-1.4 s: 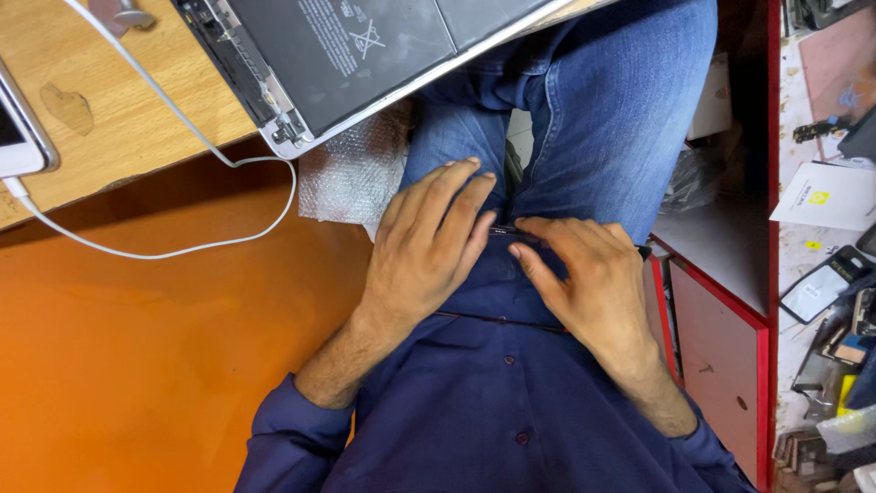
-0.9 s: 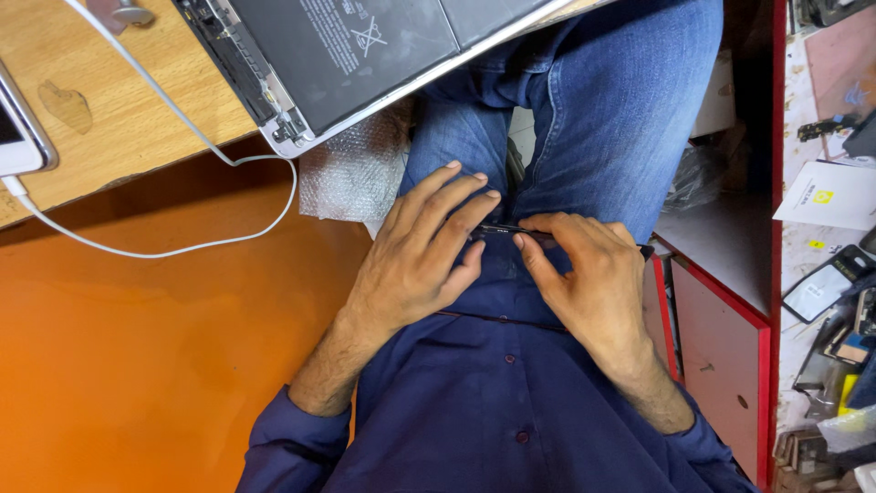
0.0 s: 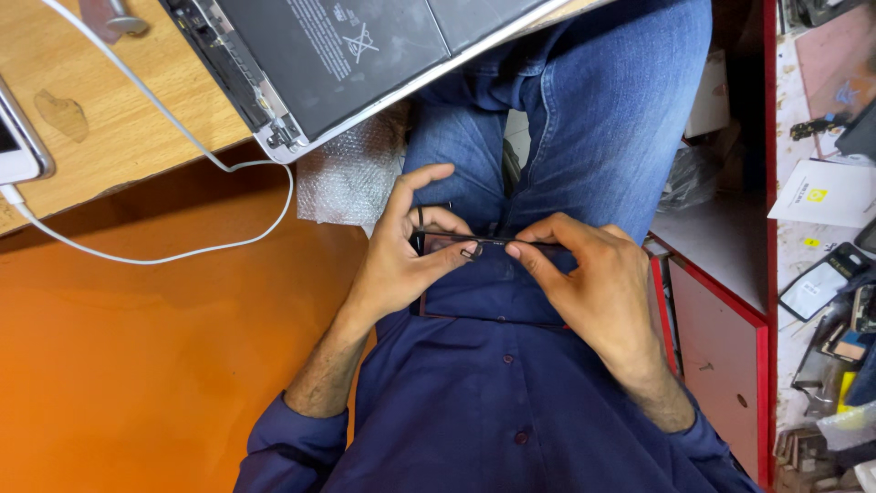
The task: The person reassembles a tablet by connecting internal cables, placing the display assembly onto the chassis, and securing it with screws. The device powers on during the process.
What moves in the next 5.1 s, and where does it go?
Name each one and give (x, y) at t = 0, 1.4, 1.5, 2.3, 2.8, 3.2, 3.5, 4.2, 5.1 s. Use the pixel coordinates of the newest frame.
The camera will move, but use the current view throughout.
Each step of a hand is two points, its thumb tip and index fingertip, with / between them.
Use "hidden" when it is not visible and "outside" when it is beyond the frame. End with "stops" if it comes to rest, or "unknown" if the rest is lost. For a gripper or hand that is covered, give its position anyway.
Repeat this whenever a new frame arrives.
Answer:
black-framed tablet touchscreen glass: (504, 282) (346, 114) (348, 98) outside outside (840, 161) (836, 164) (781, 141) (802, 83)
left hand: (471, 249)/(449, 170) outside outside outside (443, 312)/(570, 205) (543, 247)/(567, 244) (553, 256)/(570, 230) (529, 213)/(578, 201) (440, 236)/(478, 175)
right hand: (509, 247)/(525, 239) outside outside outside outside outside/(850, 168) outside/(850, 162) outside/(812, 154) outside

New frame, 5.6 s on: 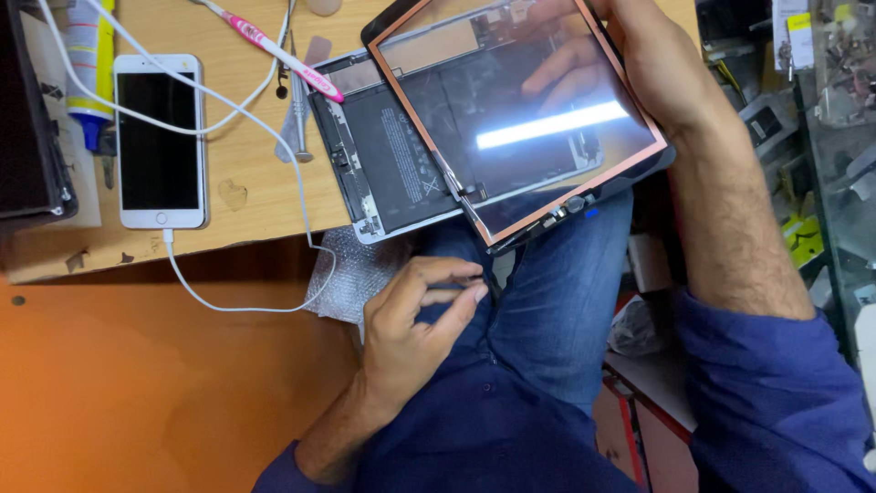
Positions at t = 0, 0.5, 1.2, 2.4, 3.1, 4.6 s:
black-framed tablet touchscreen glass: (517, 107) (482, 80) (487, 82) (483, 61) (510, 54) (512, 67)
left hand: (480, 291)/(466, 266) (508, 235)/(513, 215) (525, 198)/(536, 145) (571, 153)/(573, 110) (587, 144)/(592, 120) (582, 172)/(582, 148)

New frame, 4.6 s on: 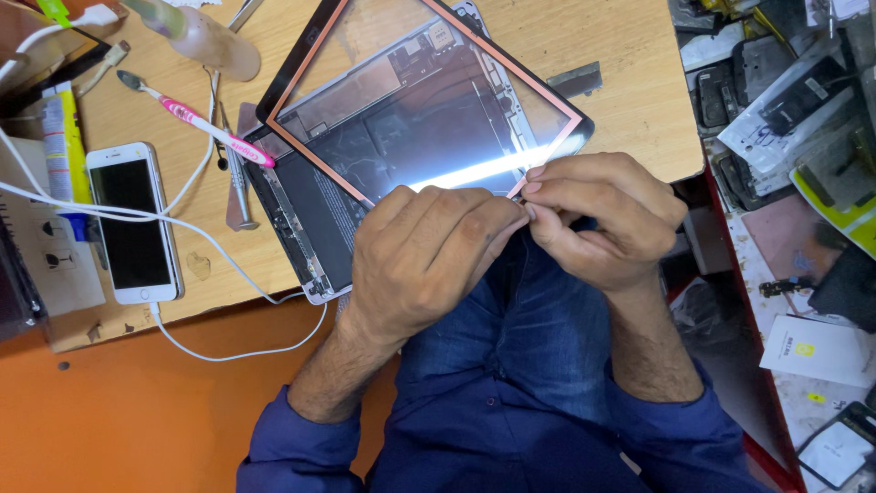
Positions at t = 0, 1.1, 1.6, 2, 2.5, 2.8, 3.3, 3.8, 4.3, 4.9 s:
black-framed tablet touchscreen glass: (424, 116) (426, 110) (425, 112) (424, 114) (411, 133) (402, 136) (406, 142) (403, 140) (388, 146) (396, 147)
left hand: (522, 223)/(506, 206) (513, 217)/(496, 204) (513, 217)/(486, 213) (487, 242)/(475, 236) (446, 322)/(431, 321) (427, 361)/(420, 350) (420, 328)/(420, 305) (417, 325)/(412, 311) (422, 298)/(409, 265) (418, 284)/(409, 273)
right hand: (526, 194)/(537, 185) (519, 202)/(532, 190) (519, 201)/(531, 192) (528, 184)/(541, 176) (537, 162)/(542, 156) (537, 160)/(544, 157) (544, 150)/(551, 146) (544, 145)/(553, 141) (548, 140)/(560, 134) (551, 143)/(563, 137)

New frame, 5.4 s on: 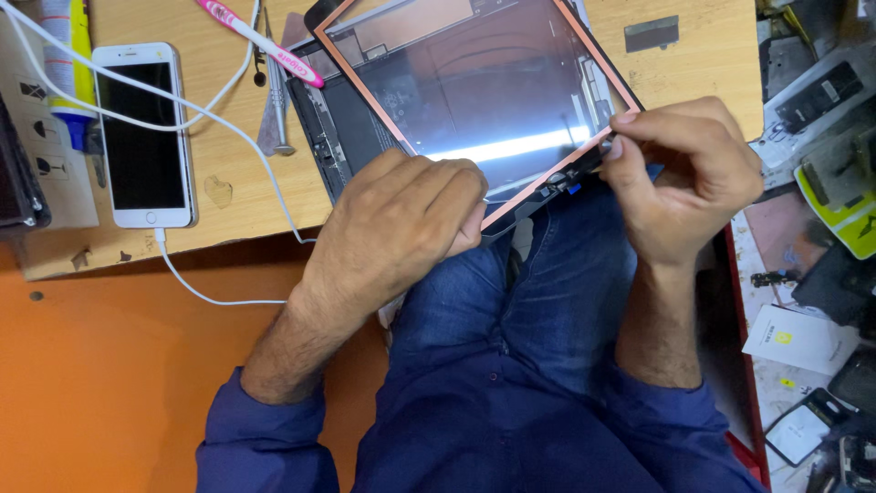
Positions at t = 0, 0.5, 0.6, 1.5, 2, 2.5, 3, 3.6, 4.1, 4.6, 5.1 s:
left hand: (477, 194)/(464, 196) (478, 187)/(468, 181) (474, 188)/(466, 180) (475, 176)/(452, 174) (474, 174)/(452, 170) (481, 179)/(454, 170) (487, 185)/(453, 174) (472, 180)/(450, 180) (450, 209)/(459, 196) (433, 219)/(453, 222) (434, 195)/(456, 207)
right hand: (617, 127)/(633, 118) (608, 183)/(620, 180) (609, 188)/(622, 185) (545, 214)/(577, 212) (530, 231)/(526, 213) (503, 233)/(500, 216) (493, 237)/(492, 230) (484, 242)/(474, 245) (481, 246)/(485, 244) (482, 244)/(478, 234) (481, 239)/(472, 241)

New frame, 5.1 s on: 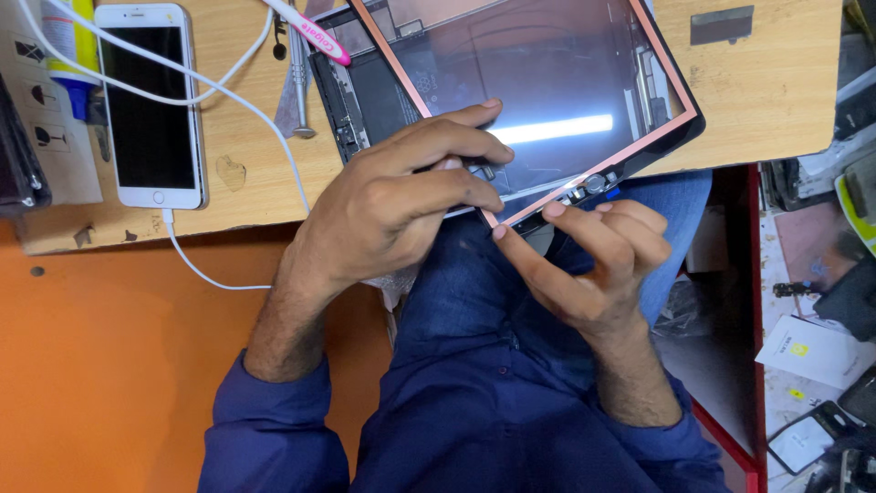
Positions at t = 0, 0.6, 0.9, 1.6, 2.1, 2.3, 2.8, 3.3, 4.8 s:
black-framed tablet touchscreen glass: (517, 71) (526, 57) (525, 44) (531, 40) (537, 43) (539, 42) (545, 42) (549, 39) (530, 72)
left hand: (463, 188)/(487, 203) (442, 248)/(432, 238) (412, 222)/(403, 188) (431, 181)/(450, 125) (453, 173)/(456, 131) (450, 177)/(459, 132) (457, 176)/(471, 117) (492, 289)/(494, 287) (351, 281)/(315, 251)
right hand: (505, 238)/(498, 239) (502, 236)/(490, 235) (501, 234)/(490, 230) (477, 256)/(498, 208) (483, 248)/(497, 212) (486, 250)/(500, 214) (485, 244)/(498, 218) (490, 231)/(510, 225) (578, 234)/(586, 235)

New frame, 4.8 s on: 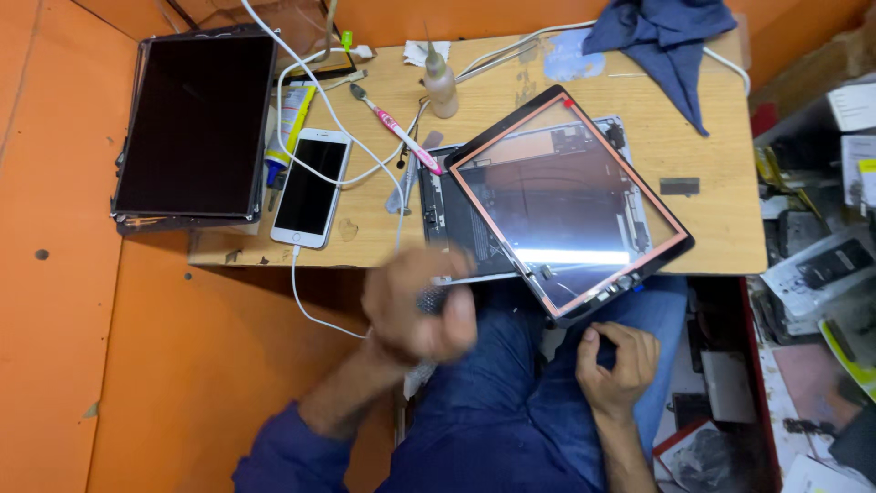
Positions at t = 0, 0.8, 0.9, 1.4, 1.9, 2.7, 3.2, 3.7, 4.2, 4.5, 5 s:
black-framed tablet touchscreen glass: (567, 203) (567, 203) (567, 203) (567, 203) (567, 203) (579, 200) (686, 257) (762, 302) (781, 243) (693, 126) (584, 67)
open tablet chassis with battery: (531, 203) (531, 203) (531, 203) (531, 203) (531, 203) (531, 203) (531, 203) (512, 213) (512, 213) (509, 191) (506, 189)
small translucent squeeze bottle: (439, 85) (598, 403) (617, 400) hidden hidden hidden hidden hidden hidden hidden hidden
pink and white toothbrush: (396, 129) (396, 129) (396, 129) (396, 129) (396, 129) (396, 129) (347, 133) (312, 164) stops
flat metal pry blade: (412, 173) (412, 173) (412, 173) (412, 173) (412, 173) (412, 173) (404, 155) (406, 166) (378, 200) stops
left hand: (455, 291)/(442, 268) (587, 433)/(584, 367) (577, 439)/(570, 360) (515, 375)/(504, 375) (513, 367)/(501, 369) (503, 370)/(494, 368) (405, 173)/(387, 170) (411, 205)/(401, 180) (486, 290)/(494, 235) (492, 260)/(493, 212) (446, 55)/(466, 31)
right hand: (591, 320)/(597, 319) (555, 401)/(598, 352) (572, 399)/(613, 354) unknown

